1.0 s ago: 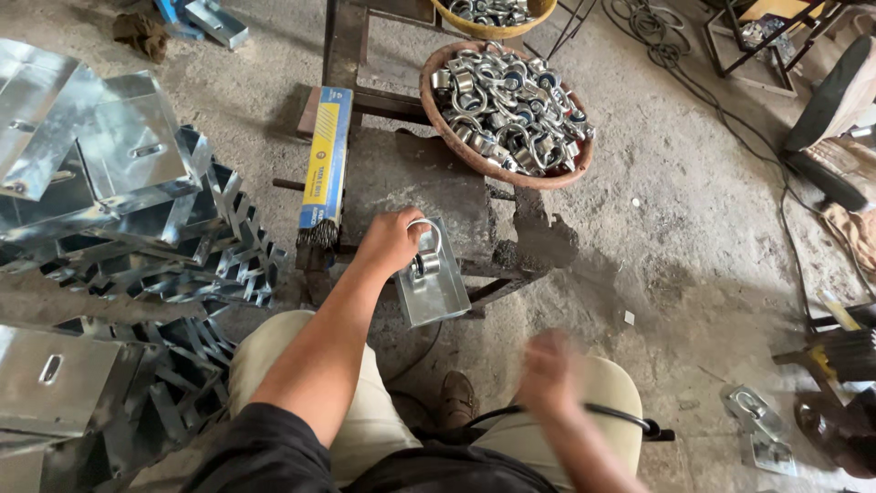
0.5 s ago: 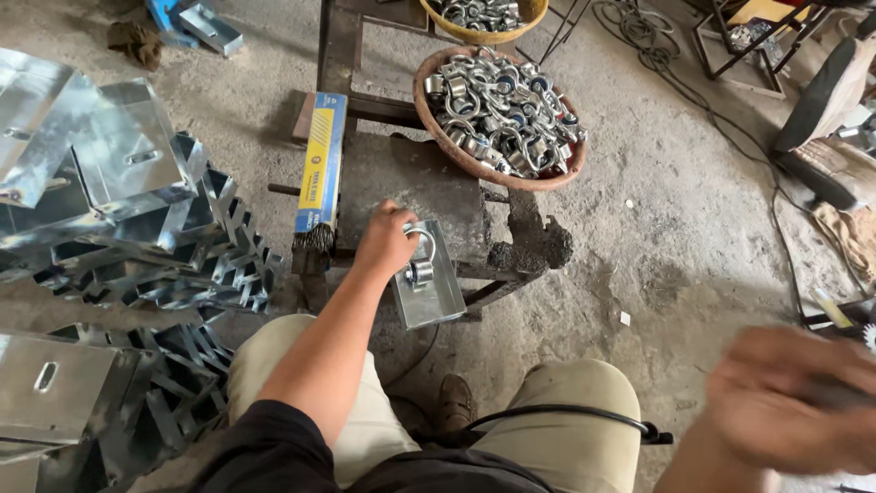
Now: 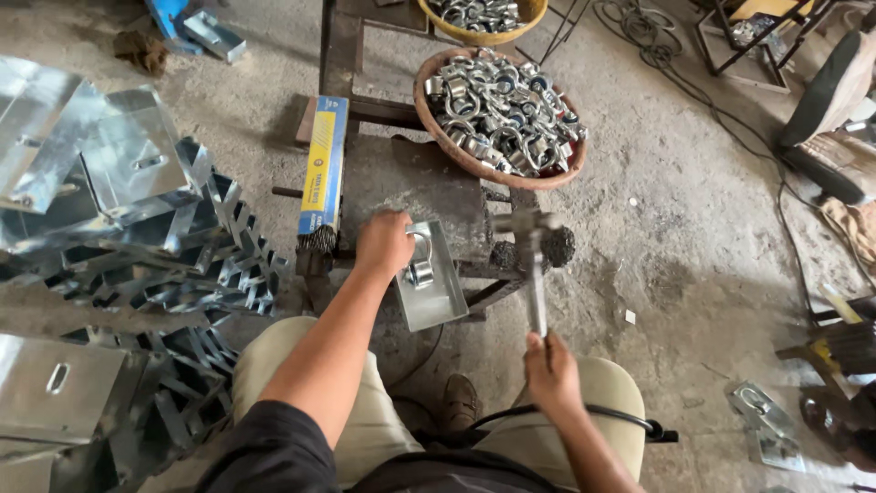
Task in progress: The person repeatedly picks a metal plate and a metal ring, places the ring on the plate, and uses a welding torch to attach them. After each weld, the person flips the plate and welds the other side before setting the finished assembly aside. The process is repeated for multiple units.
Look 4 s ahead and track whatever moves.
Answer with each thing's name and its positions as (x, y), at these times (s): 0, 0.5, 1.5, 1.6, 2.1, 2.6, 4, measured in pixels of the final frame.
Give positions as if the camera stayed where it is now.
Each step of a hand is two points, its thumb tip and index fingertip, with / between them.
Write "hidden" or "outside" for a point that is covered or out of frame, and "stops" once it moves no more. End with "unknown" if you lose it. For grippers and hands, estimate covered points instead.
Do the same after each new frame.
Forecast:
rectangular metal plate with folded edges: (431, 281) (436, 207) (431, 208) (431, 208) (428, 209) stops
metal-handled hammer: (534, 267) (548, 246) stops
black welding torch with cable: (658, 433) (658, 433) (650, 420) (651, 416) (572, 255) (482, 239) (474, 242)
left hand: (409, 233)/(407, 220) (426, 221)/(429, 221) (431, 200)/(433, 190) (431, 197)/(428, 187) (417, 198)/(421, 193) (416, 202)/(418, 197) (413, 205)/(415, 198)
right hand: (533, 338)/(530, 346) (545, 287)/(552, 270) (642, 413)/(626, 419) (639, 397)/(621, 398) (587, 262)/(561, 256) (456, 268)/(477, 245) (441, 269)/(465, 239)

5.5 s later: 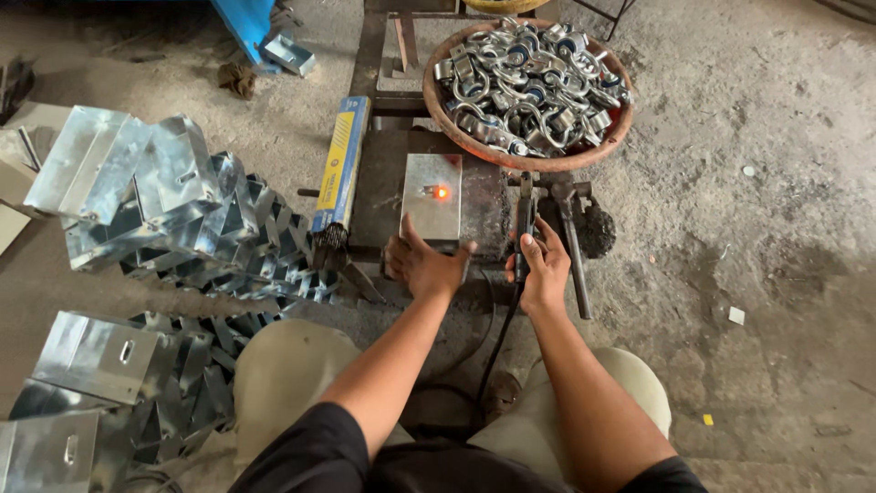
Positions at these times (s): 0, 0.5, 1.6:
rectangular metal plate with folded edges: (433, 197) (417, 201) (432, 230)
black welding torch with cable: (524, 230) (528, 222) (494, 237)
left hand: (472, 248)/(402, 220) (365, 239)/(421, 227) (383, 276)/(379, 201)
right hand: (527, 237)/(533, 218) (532, 232)/(538, 213) (486, 260)/(505, 234)

